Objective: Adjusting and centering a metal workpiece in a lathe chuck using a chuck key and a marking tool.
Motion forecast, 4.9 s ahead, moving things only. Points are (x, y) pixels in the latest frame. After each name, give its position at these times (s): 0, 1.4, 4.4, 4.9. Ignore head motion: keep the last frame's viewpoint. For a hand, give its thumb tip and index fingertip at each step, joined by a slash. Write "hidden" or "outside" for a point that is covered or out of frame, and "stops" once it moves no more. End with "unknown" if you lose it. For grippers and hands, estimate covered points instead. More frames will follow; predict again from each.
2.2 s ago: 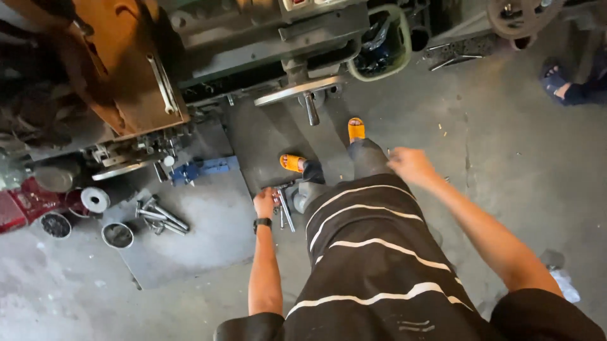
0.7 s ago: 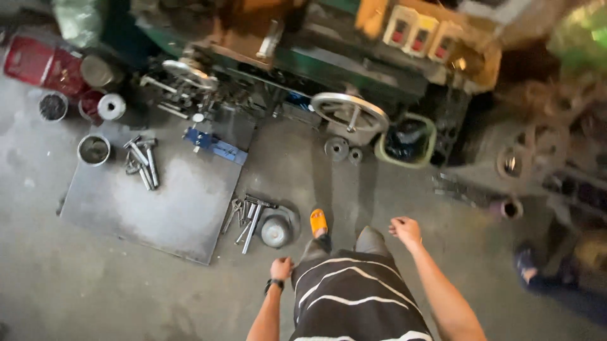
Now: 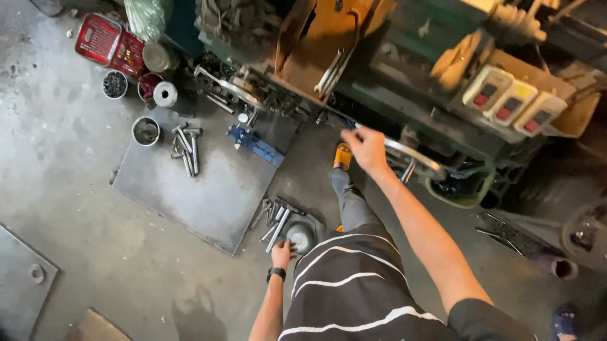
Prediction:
small metal handwheel: (226, 87) (226, 87) (239, 55) (243, 70)
left hand: (290, 239)/(291, 240) outside (240, 77)/(225, 84) (234, 86)/(230, 90)
right hand: (343, 134)/(349, 142) (327, 66)/(328, 70) unknown

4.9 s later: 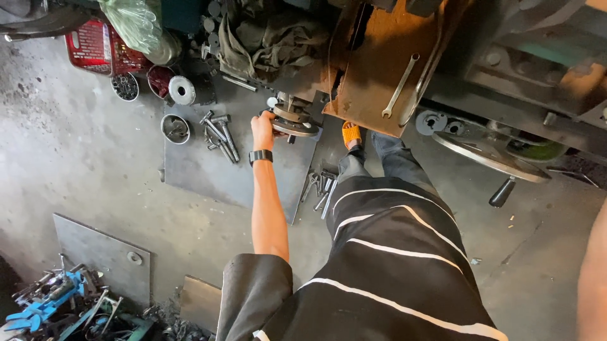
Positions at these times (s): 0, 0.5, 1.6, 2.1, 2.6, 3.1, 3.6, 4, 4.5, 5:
small metal handwheel: (290, 123) (287, 126) (287, 126) (287, 123) (292, 123) (295, 127) (304, 138) (304, 138) (301, 130) (298, 129)
left hand: (272, 115)/(267, 118) (256, 101)/(227, 111) (302, 94)/(295, 84) (275, 111)/(253, 117) (273, 110)/(252, 114) outside (339, 12)/outside (264, 113)/(242, 126) (277, 117)/(252, 118) outside

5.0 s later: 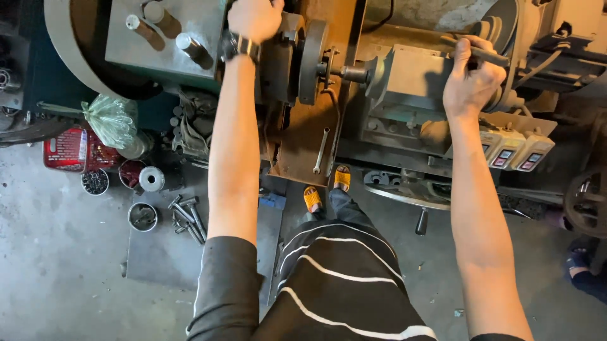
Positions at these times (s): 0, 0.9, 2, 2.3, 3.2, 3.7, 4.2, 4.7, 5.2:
small metal handwheel: (245, 186) (243, 189) (258, 194) (258, 194) (242, 188) (258, 177) stops
T-handle chuck key: (476, 51) (475, 53) (475, 53) (479, 54) (476, 53) (475, 53) (478, 54) (483, 50) (361, 2)
left hand: (280, 1)/(273, 4) (227, 186)/(211, 196) (281, 11)/outside (271, 9)/(255, 8) (238, 180)/(215, 189) (263, 105)/(253, 87) (266, 27)/(249, 12) (258, 94)/(234, 82) outside/(256, 11)
right hand: (467, 40)/(465, 39) (463, 44)/(460, 42) (463, 41)/(460, 41) (465, 43)/(460, 44) (465, 40)/(460, 42) (465, 41)/(460, 44) (467, 43)/(462, 43) (475, 40)/(469, 41) outside

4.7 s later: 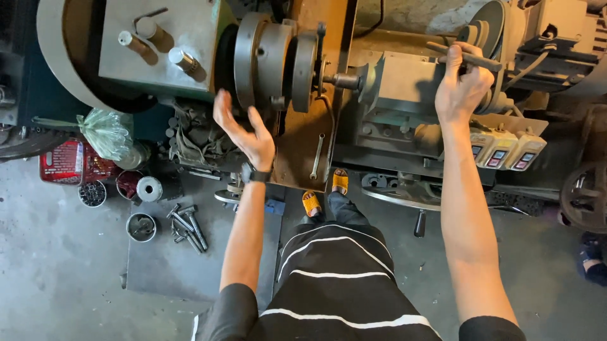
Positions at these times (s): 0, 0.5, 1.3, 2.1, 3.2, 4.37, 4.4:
T-handle chuck key: (467, 57) (346, 13) outside (449, 22) stops
left hand: (249, 106)/(225, 95) (264, 13)/(246, 24) (256, 32)/(238, 25) (264, 11)/(248, 19) (265, 16)/(248, 25) (258, 29)/(245, 18) (256, 39)/(242, 24)
right hand: (458, 47)/(453, 48) outside/(348, 7) outside (446, 23)/(437, 29) (441, 19)/(437, 40) stops

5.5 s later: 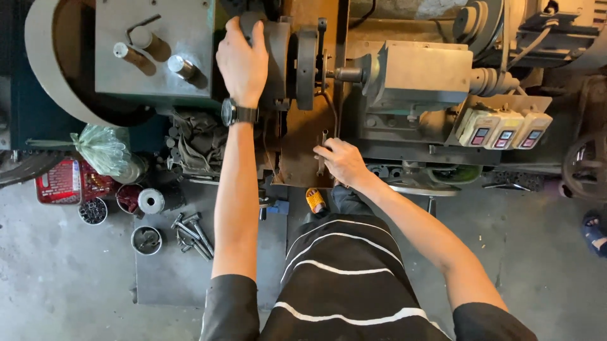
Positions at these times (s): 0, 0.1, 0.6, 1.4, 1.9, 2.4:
round steel lathe chuck: (277, 63) (277, 63) (274, 62) (274, 58) (272, 56) (277, 49)
small silver wrench: (322, 154) (322, 154) (323, 157) (331, 108) (324, 78) (330, 147)
left hand: (256, 25)/(239, 17) (254, 36)/(236, 23) (257, 98)/(233, 84) (252, 32)/(234, 23) (251, 60)/(228, 44) (255, 27)/(229, 4)
right hand: (321, 154)/(315, 149) (325, 154)/(315, 150) (327, 146)/(322, 135) (336, 89)/(337, 83) (326, 81)/(325, 81) (337, 125)/(342, 121)

